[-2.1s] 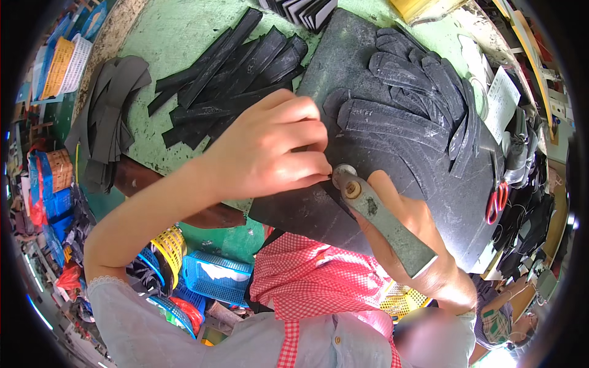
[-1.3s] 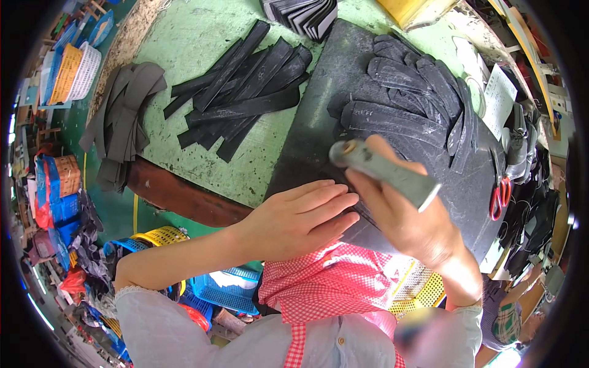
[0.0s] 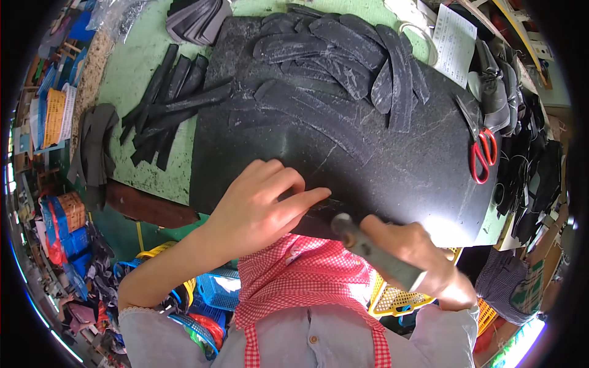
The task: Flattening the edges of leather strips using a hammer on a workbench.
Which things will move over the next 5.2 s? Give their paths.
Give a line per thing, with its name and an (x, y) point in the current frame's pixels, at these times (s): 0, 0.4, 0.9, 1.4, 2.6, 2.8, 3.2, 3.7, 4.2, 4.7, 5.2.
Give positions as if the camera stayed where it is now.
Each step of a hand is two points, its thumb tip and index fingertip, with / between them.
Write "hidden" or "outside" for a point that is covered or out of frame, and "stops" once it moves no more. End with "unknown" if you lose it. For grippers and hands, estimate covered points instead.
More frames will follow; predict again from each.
metal hammer: (377, 252) (381, 253) (378, 247) (356, 249) (329, 221) (316, 209) (299, 214) (289, 201) (275, 204) (300, 189) (279, 200)
black leather strip: (318, 210) (324, 211) (322, 210) (304, 207) (261, 198) (250, 198) (239, 201) (232, 200) (231, 206) (240, 202) (238, 206)
left hand: (302, 213)/(322, 197) (312, 214)/(326, 207) (303, 209)/(315, 198) (288, 207)/(298, 198) (251, 196)/(257, 188) (243, 197)/(245, 186) (235, 197)/(238, 187) (229, 197)/(229, 186) (232, 199)/(229, 196) (235, 199)/(232, 191) (234, 200)/(226, 189)
right hand: (366, 251)/(368, 233) (364, 253)/(370, 238) (365, 240)/(371, 227) (352, 240)/(351, 221) (316, 212)/(313, 193) (300, 215)/(294, 194) (288, 211)/(281, 193) (278, 210)/(270, 187) (269, 213)/(260, 186) (270, 192)/(276, 185) (267, 210)/(264, 185)

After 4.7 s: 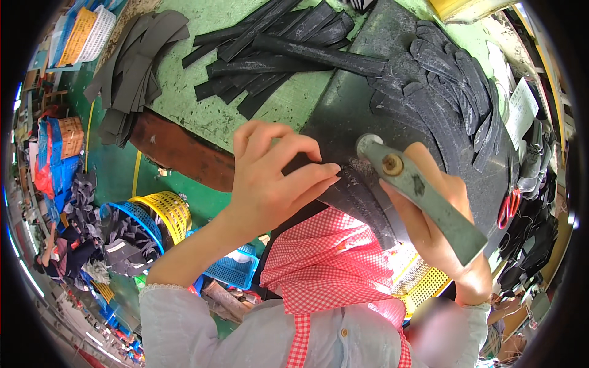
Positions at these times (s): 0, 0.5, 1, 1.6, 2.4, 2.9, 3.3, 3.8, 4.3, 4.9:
metal hammer: (423, 195) (395, 198) (388, 198) (353, 165) (449, 241) (451, 265) (444, 258) (438, 254) (416, 271) (434, 262)
black leather strip: (348, 187) (346, 191) (367, 211) (373, 225) (410, 245) (415, 239) (428, 248) (425, 255) (409, 223) (415, 228)
left hand: (319, 177)/(331, 169) (318, 178)/(325, 166) (346, 251)/(365, 211) (337, 227)/(354, 218) (395, 230)/(395, 225) (396, 230)/(397, 219) (408, 246)/(407, 238) (405, 253)/(407, 246) (389, 217)/(412, 213) (388, 227)/(408, 227)
right hand: (387, 186)/(400, 183) (375, 203)/(384, 178) (378, 196)/(380, 173) (363, 165)/(375, 149) (407, 231)/(433, 232) (422, 264)/(433, 255) (417, 245)/(436, 244) (414, 247)/(435, 240) (410, 270)/(419, 254) (423, 255)/(428, 245)

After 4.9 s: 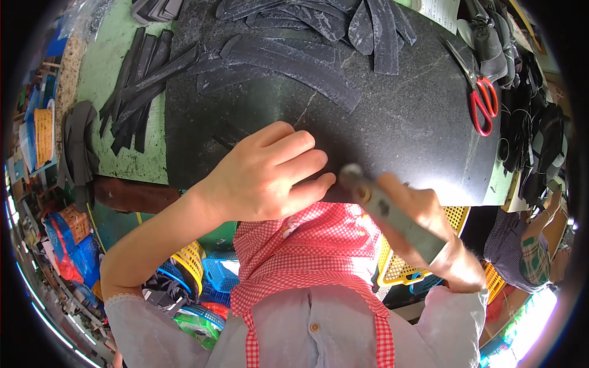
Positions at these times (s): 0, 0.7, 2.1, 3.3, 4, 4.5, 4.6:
metal hammer: (390, 212) (354, 218) (285, 165) (290, 99) (445, 164) (365, 230) (367, 227)
black leather strip: (322, 182) (294, 181) (224, 169) (248, 157) (142, 88) stops
black leather strip: (296, 64) (296, 64) (296, 64) (296, 64) (328, 160) (309, 186) (310, 183)
left hand: (306, 191)/(328, 183) (279, 179)/(291, 171) (212, 164)/(213, 152) (251, 176)/(247, 162) (306, 154)/(311, 148) (303, 176)/(319, 156) (303, 175)/(318, 160)
right hand: (371, 207)/(371, 194) (343, 210)/(344, 195) (274, 189)/(267, 155) (252, 127)/(257, 112) (409, 172)/(417, 164) (356, 223)/(358, 206) (355, 226)/(360, 206)

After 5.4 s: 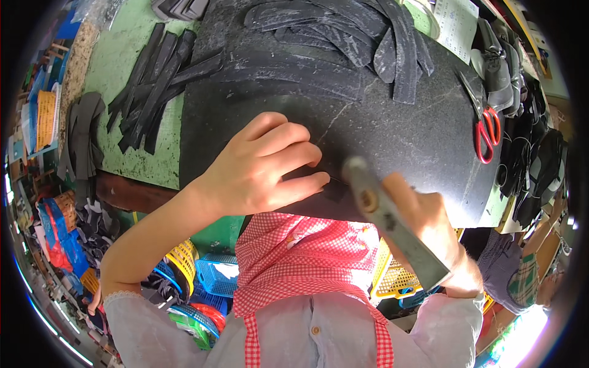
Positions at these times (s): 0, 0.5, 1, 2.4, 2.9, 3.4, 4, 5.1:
metal hammer: (394, 224) (375, 212) (358, 196) (325, 176) (298, 190) (294, 168) (333, 145) (283, 187)
black leather strip: (327, 189) (303, 180) (274, 170) (235, 162) (219, 168) (208, 170) (232, 169) (234, 188)
left hand: (305, 186)/(320, 175) (285, 177)/(298, 166) (265, 171)/(272, 161) (245, 166)/(246, 154) (230, 164)/(232, 150) (224, 169)/(220, 162) (244, 162)/(238, 154) (246, 182)/(245, 173)
right hand: (373, 220)/(377, 200) (358, 206)/(358, 189) (331, 204)/(340, 172) (306, 189)/(303, 161) (290, 190)/(280, 159) (272, 179)/(265, 152) (289, 162)/(296, 150) (284, 181)/(269, 156)

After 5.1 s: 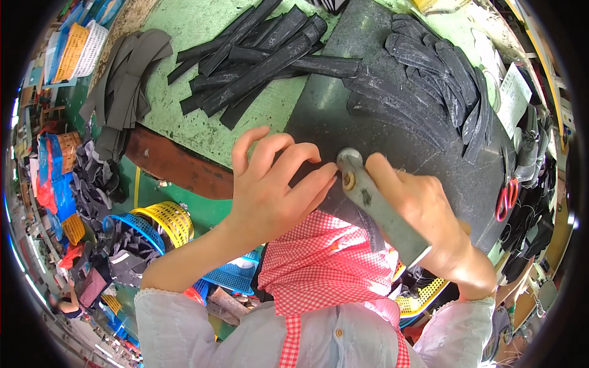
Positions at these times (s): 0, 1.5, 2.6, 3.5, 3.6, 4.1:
metal hammer: (377, 206) (428, 251) (423, 230) (391, 219) (385, 209) (357, 203)
black leather strip: (342, 198) (401, 215) (370, 200) (331, 184) (324, 177) (302, 179)
left hand: (324, 188)/(334, 181) (375, 212)/(393, 210) (339, 192)/(360, 186) (312, 170)/(322, 164) (308, 170)/(317, 161) (286, 169)/(299, 160)
right hand: (375, 200)/(375, 175) (423, 245)/(429, 233) (409, 228)/(413, 217) (381, 210)/(382, 183) (377, 207)/(378, 184) (352, 201)/(350, 173)

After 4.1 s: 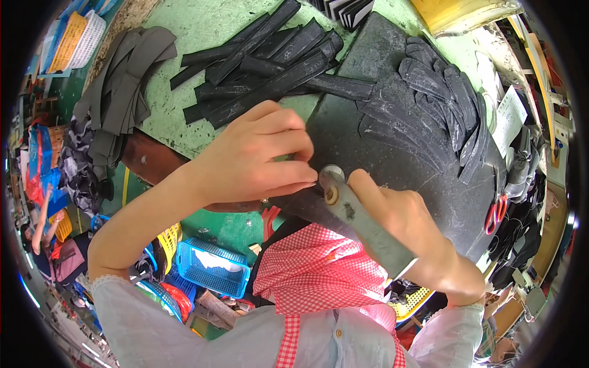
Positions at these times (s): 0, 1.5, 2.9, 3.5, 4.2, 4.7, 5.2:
metal hammer: (361, 221) (453, 264) (402, 280) (418, 265) (401, 268) (395, 255) (387, 249)
black leather strip: (311, 197) (259, 68) stops
black leather strip: (398, 142) (392, 199) (374, 220) (380, 228) (365, 226) (354, 214) (339, 213)
black leather strip: (412, 127) (409, 185) (440, 162) stops
left hand: (291, 183)/(306, 177) (378, 217)/(405, 209) (368, 220)/(386, 215) (365, 226)/(383, 226) (343, 213)/(366, 209) (332, 206)/(350, 198) (319, 199)/(335, 195)
right hand: (356, 218)/(357, 192) (433, 260)/(440, 252) (401, 271)/(409, 258) (409, 262)/(418, 253) (400, 254)/(406, 241) (392, 245)/(399, 231) (383, 238)/(388, 225)

